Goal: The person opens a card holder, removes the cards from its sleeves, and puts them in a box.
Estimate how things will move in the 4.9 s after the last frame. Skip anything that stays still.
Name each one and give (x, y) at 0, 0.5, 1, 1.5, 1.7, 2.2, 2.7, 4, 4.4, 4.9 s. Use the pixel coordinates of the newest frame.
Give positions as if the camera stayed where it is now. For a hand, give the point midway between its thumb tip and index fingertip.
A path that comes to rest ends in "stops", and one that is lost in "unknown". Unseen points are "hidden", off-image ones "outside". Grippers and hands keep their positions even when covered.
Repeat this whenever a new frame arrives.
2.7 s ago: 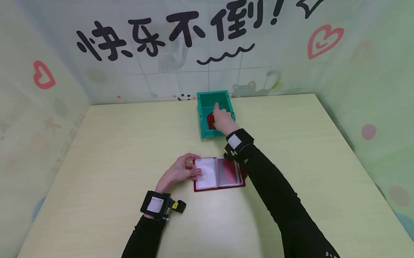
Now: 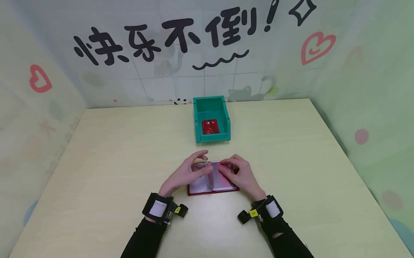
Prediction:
red VIP card: (212, 176) (200, 176) (202, 178) (204, 178) (204, 178) (205, 178) (205, 178) (222, 140) (212, 125) (208, 122)
left hand: (207, 159) (197, 164) (196, 174) (196, 175) (195, 175) (196, 174) (196, 175) (195, 172) (194, 168) (194, 168)
right hand: (216, 165) (216, 167) (209, 169) (207, 171) (208, 174) (210, 172) (210, 172) (223, 131) (211, 113) (207, 114)

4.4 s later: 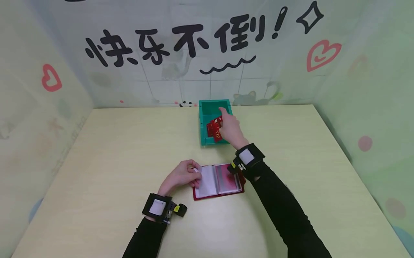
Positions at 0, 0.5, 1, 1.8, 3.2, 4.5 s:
red VIP card: (228, 178) (228, 178) (228, 178) (228, 178) (225, 175) (204, 176)
left hand: (199, 172) (199, 172) (199, 173) (199, 172) (217, 171) (198, 171)
right hand: (217, 117) (212, 118) (211, 129) (213, 126) (229, 167) (212, 171)

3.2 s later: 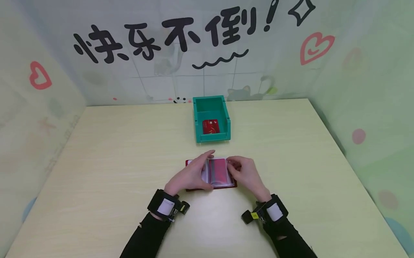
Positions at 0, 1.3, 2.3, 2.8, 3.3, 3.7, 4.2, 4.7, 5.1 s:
red VIP card: (219, 171) (199, 172) (202, 173) (210, 171) (218, 161) (218, 129) (210, 121) (208, 126) (206, 126)
left hand: (212, 167) (193, 167) (193, 172) stops
right hand: (223, 162) (207, 167) (205, 170) (212, 167) (219, 155) (219, 120) (212, 113) (209, 121) (207, 123)

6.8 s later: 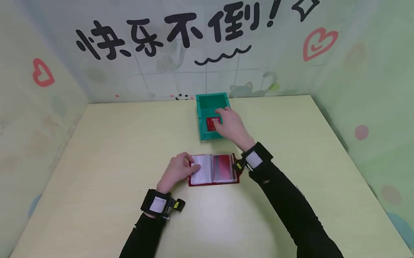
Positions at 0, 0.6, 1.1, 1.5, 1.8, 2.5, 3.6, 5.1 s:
red VIP card: (224, 167) (224, 167) (223, 167) (223, 168) (222, 167) (213, 168) (202, 170) (221, 138)
left hand: (195, 164) (220, 167) (219, 166) (219, 165) (219, 165) (210, 152) (194, 167) (195, 167)
right hand: (211, 119) (227, 153) (225, 155) (226, 154) (227, 154) (218, 162) (206, 164) (220, 132)

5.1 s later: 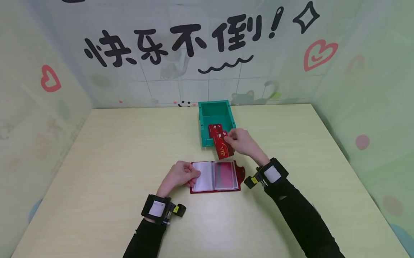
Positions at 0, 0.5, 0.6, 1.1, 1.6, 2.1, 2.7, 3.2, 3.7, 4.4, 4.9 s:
red VIP card: (223, 145) (217, 126) (215, 126) (212, 130) (211, 130) (213, 132) (219, 129) stops
left hand: (196, 174) (196, 174) (196, 174) (196, 174) (196, 174) (196, 173) (220, 174) (220, 173) (219, 172) (217, 171) (213, 163)
right hand: (222, 139) (215, 115) (214, 115) (211, 125) (210, 128) (210, 124) (227, 136) (228, 151) (230, 153) (225, 160) (220, 164)

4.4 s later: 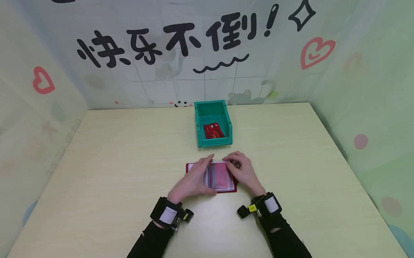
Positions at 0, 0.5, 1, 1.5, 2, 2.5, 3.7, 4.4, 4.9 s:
red VIP card: (220, 176) (215, 173) (202, 175) (200, 177) (202, 178) (203, 178) (220, 145) (215, 124) (210, 128)
left hand: (213, 171) (209, 163) (196, 169) (192, 174) stops
right hand: (222, 160) (216, 165) (206, 173) (205, 169) (205, 167) (205, 172) (220, 141) (215, 118) (211, 123)

